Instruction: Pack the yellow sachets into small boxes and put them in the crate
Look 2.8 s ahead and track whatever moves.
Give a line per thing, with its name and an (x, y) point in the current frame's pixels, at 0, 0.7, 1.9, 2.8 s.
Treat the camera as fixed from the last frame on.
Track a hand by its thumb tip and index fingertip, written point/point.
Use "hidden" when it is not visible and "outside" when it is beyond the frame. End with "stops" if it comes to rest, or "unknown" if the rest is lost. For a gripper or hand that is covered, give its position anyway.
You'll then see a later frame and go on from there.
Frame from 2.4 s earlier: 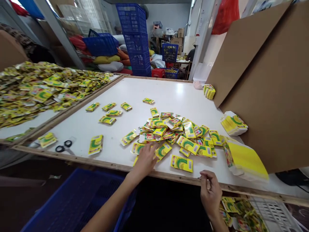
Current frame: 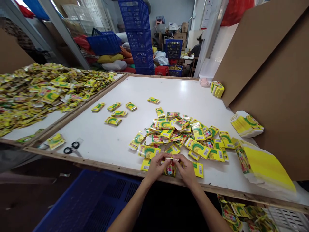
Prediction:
small yellow-green box: (197, 169) (197, 169) (182, 169) (180, 168)
left hand: (170, 160)/(172, 157) (171, 163)/(173, 160) (180, 167)/(178, 157) (179, 160)/(181, 158)
right hand: (175, 160)/(172, 159) (176, 165)/(172, 161) (187, 165)/(186, 159) (184, 161)/(182, 158)

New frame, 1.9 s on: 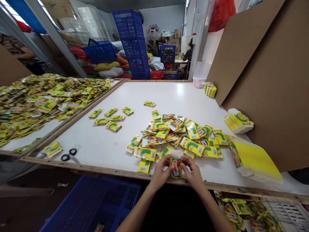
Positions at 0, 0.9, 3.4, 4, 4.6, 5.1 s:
small yellow-green box: (192, 146) (192, 146) (188, 160) (184, 168) stops
left hand: (174, 166)/(173, 156) (174, 159)/(176, 157) (151, 194)/(147, 199) (181, 167)/(182, 159) (182, 159)/(183, 158) (183, 158)/(183, 157)
right hand: (181, 164)/(180, 158) (179, 160)/(177, 158) (193, 160)/(195, 154) (190, 164)/(188, 159) (187, 160)/(185, 159) (188, 158)/(185, 158)

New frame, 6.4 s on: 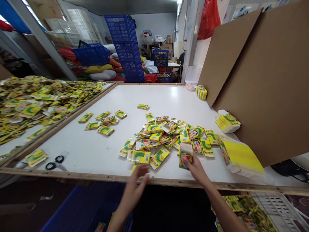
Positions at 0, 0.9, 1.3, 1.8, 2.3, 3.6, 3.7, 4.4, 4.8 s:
small yellow-green box: (185, 158) (179, 169) (180, 169) (180, 167) (149, 170) hidden hidden hidden hidden
small yellow-green box: (184, 134) (184, 134) (184, 134) (184, 134) (184, 134) (179, 168) stops
left hand: (148, 175)/(147, 166) (178, 162)/(178, 155) (179, 159)/(180, 158) (180, 157)/(181, 157) (148, 164)/(148, 159) (178, 164)/(180, 160) (180, 162)/(181, 160) (180, 160)/(180, 159) (181, 165)/(180, 158)
right hand: (185, 157)/(184, 150) (184, 159)/(181, 156) (182, 159)/(181, 158) (183, 157)/(181, 159) (187, 142)/(190, 138) (182, 160)/(179, 159) (183, 159)/(180, 159) (183, 159)/(183, 158) (185, 164)/(183, 159)

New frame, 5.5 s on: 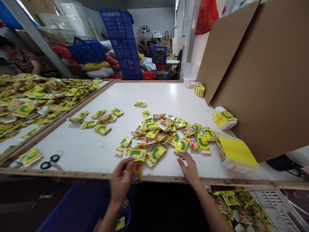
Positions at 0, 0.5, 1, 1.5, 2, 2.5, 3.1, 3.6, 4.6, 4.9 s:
small yellow-green box: (155, 155) (154, 157) (171, 167) (170, 167) (170, 166) (169, 169) (145, 176) hidden hidden hidden
left hand: (134, 165)/(134, 161) (114, 174)/(113, 168) (170, 165)/(169, 157) (169, 160)/(170, 157) (170, 156)/(170, 156) (169, 163)/(170, 157) (140, 171)/(143, 166) (103, 189)/(106, 184) (136, 167)/(132, 158) (137, 166)/(132, 158)
right hand: (179, 160)/(175, 155) (155, 164)/(153, 154) (174, 162)/(175, 157) (174, 160)/(172, 158) (173, 156)/(172, 156) (174, 160)/(171, 158) (174, 166)/(173, 162) (175, 167)/(175, 163) stops

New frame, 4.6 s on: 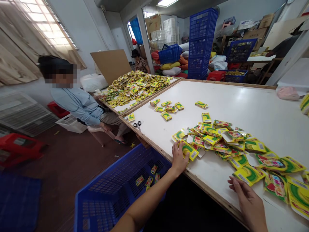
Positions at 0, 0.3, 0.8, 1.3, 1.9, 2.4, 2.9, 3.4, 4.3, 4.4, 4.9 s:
small yellow-green box: (190, 151) (190, 151) (190, 151) (190, 151) (183, 144) (222, 165) (226, 174) (224, 176) (222, 174) (223, 174) (219, 172)
left hand: (188, 154)/(187, 144) (188, 154)/(186, 144) (188, 154)/(186, 145) (196, 160)/(186, 143) (182, 145)/(180, 141) (214, 169)/(207, 160) (222, 176)/(223, 162) (221, 169)/(222, 162) (224, 165)/(223, 165) (224, 164)/(224, 165) (216, 166)/(219, 163)
right hand: (234, 181)/(231, 178) (233, 181)/(231, 178) (234, 181)/(231, 178) (234, 180)/(231, 177) (236, 178)/(232, 175) (226, 173)/(234, 167) (233, 177)/(232, 169) (231, 172)/(227, 165) (229, 169)/(226, 168) (230, 170)/(227, 168) (231, 174)/(228, 169)

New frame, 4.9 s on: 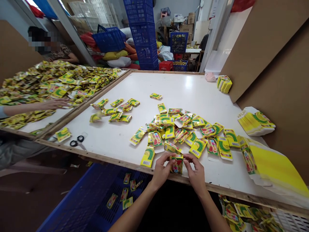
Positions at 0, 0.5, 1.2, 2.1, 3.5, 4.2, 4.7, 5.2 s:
small yellow-green box: (172, 148) (177, 153) (181, 168) (183, 166) hidden hidden hidden hidden
small yellow-green box: (148, 157) (148, 157) (148, 157) (148, 157) (148, 153) (179, 163) stops
left hand: (174, 159)/(175, 155) (103, 166)/(73, 161) (180, 165)/(177, 152) (183, 157)/(184, 155) (152, 156)/(147, 147) (179, 161)/(174, 150) (179, 156)/(178, 151) (180, 153)/(180, 153)
right hand: (185, 160)/(184, 156) (182, 153)/(184, 157) (189, 163)/(189, 158) (186, 158)/(185, 155) (188, 163)/(186, 160) (187, 160)/(186, 154) (185, 155)/(182, 152) (184, 154)/(183, 153)

